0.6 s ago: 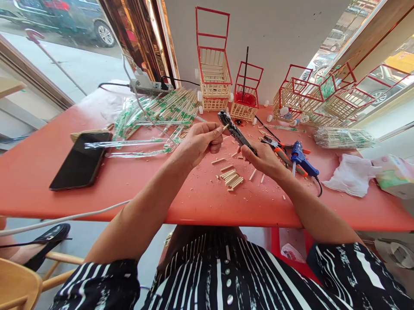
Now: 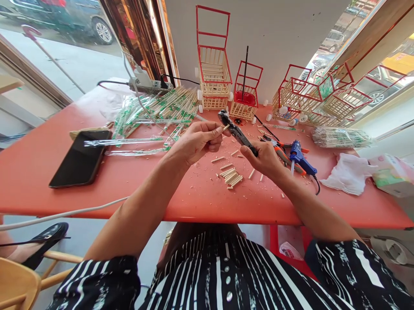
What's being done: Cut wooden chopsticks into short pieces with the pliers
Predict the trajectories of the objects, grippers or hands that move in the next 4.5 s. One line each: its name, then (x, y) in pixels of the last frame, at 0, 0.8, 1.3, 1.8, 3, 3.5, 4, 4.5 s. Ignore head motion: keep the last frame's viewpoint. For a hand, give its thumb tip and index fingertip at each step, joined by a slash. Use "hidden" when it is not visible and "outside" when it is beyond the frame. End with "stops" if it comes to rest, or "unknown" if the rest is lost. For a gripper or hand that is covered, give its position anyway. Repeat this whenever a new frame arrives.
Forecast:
short wooden chopstick piece: (224, 128) (223, 126) (222, 127) (223, 127) (226, 169) stops
left hand: (228, 127)/(226, 136) (228, 122)/(226, 135) (228, 122)/(224, 134) (229, 121)/(224, 134) (226, 169)/(223, 170) (222, 166)/(221, 169) (218, 167)/(221, 173) (220, 168)/(221, 172)
right hand: (239, 145)/(252, 156) (241, 142)/(238, 156) (239, 143)/(243, 158) (239, 143)/(240, 157) (243, 136)/(241, 151) (240, 138)/(241, 150) (238, 139)/(240, 145) (236, 140)/(242, 152)

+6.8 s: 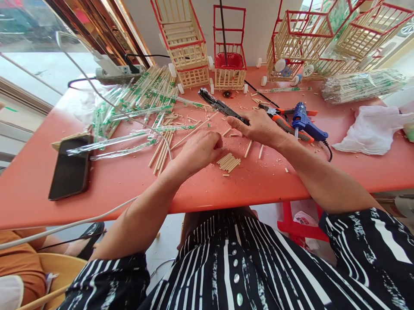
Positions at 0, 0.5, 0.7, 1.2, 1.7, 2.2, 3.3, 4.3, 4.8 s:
black cutting pliers: (222, 108) (229, 99) (233, 91) (231, 86) (241, 80) (233, 87) (225, 100) (229, 94) (222, 113)
short wooden chopstick piece: (218, 147) (221, 130) (225, 131) (219, 126) (216, 116) (221, 118) (221, 127) (222, 124) (225, 135)
left hand: (222, 150)/(219, 154) (232, 128)/(221, 133) (234, 125)/(224, 131) (228, 117)/(228, 127) (222, 108)/(216, 116) (228, 107)/(222, 119) (230, 121)/(222, 128) (225, 120)/(222, 123) (226, 137)/(227, 142)
right hand: (222, 118)/(240, 131) (227, 104)/(232, 127) (224, 111)/(227, 123) (225, 121)/(220, 120) (223, 108)/(226, 117) (213, 118)/(228, 129) (223, 134)/(232, 137) (224, 126)/(238, 132) (230, 133)/(236, 136)

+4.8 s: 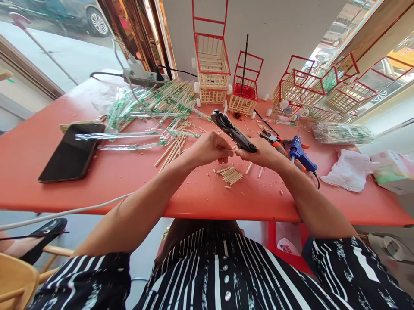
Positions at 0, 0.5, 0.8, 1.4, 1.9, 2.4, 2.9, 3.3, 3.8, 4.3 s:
black cutting pliers: (232, 132) (240, 126) (239, 126) (237, 124) (237, 124) (236, 127) (234, 127) (235, 128) (235, 125) (246, 120)
short wooden chopstick piece: (232, 151) (224, 117) (225, 118) (223, 116) (223, 118) (222, 119) (220, 121) (221, 121) (222, 120) (230, 133)
left hand: (233, 153)/(233, 158) (232, 120)/(227, 127) (230, 121)/(227, 127) (229, 120)/(226, 125) (227, 121)/(224, 126) (228, 122)/(223, 127) (231, 121)/(223, 130) (233, 121)/(222, 130) (235, 117)/(223, 129) (232, 138)/(229, 144)
right hand: (236, 150)/(241, 154) (240, 136)/(239, 151) (239, 137)/(238, 151) (238, 138)/(240, 151) (237, 138)/(242, 151) (235, 141)/(241, 152) (234, 140)/(242, 154) (233, 139)/(248, 155) (234, 137)/(251, 151) (247, 125)/(246, 148)

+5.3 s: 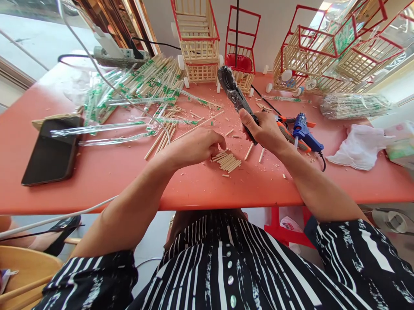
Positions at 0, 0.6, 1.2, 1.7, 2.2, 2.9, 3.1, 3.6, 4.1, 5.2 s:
short wooden chopstick piece: hidden hidden hidden hidden (211, 142) (218, 154) stops
left hand: (214, 152)/(224, 154) (216, 160)/(236, 157) (217, 161)/(229, 158) (214, 145)/(223, 141) (205, 142)/(206, 145) (213, 151)/(217, 151) (212, 155)/(222, 148) (212, 155)/(221, 154) (214, 151)/(221, 153) (210, 159)/(224, 156)
right hand: (235, 110)/(245, 131) (231, 114)/(244, 132) (229, 117)/(244, 131) (234, 113)/(244, 132) (236, 111)/(245, 133) (234, 113)/(242, 132) stops

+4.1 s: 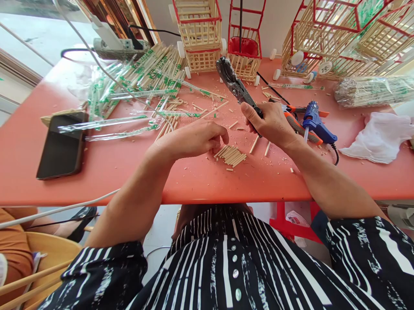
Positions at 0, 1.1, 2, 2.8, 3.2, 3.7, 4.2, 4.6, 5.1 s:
black cutting pliers: (238, 88) (238, 89) (237, 90) (237, 90) (237, 90) (237, 91) (237, 90) (237, 90) (252, 82)
short wooden chopstick piece: hidden hidden hidden hidden hidden hidden hidden (223, 148) (233, 120)
left hand: (217, 145)/(225, 147) (214, 152)/(228, 149) (213, 146)/(223, 148) (214, 147)/(218, 150) (213, 147)/(221, 148) (215, 150)/(227, 147) (217, 151)/(227, 149) (216, 149)/(227, 146) (227, 128)/(239, 115)

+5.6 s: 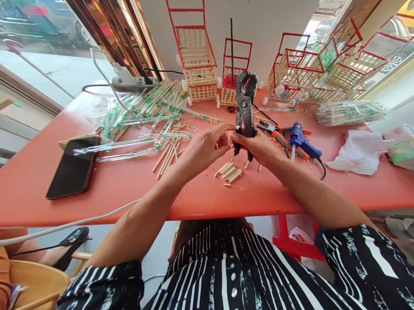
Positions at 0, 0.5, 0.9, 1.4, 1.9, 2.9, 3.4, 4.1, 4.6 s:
black cutting pliers: (245, 112) (249, 107) (249, 106) (251, 105) (245, 107) (236, 110) (231, 120) stops
short wooden chopstick piece: (230, 139) (233, 138) (233, 136) (233, 136) (233, 135) (219, 118) (210, 114) (211, 117) (211, 119)
left hand: (226, 146)/(236, 132) (231, 144)/(230, 146) (231, 144)/(230, 147) (232, 137)/(229, 141) (244, 143)/(229, 139) (227, 124)/(221, 126) (215, 120)/(211, 121) (214, 122)/(210, 124) (215, 124)/(212, 126)
right hand: (225, 134)/(234, 138) (228, 131)/(235, 136) (226, 131)/(236, 136) (227, 128)/(237, 135) (223, 133)/(236, 141) (232, 130)/(240, 141) (231, 135)/(238, 147) (232, 135)/(241, 146) (231, 137)/(248, 145)

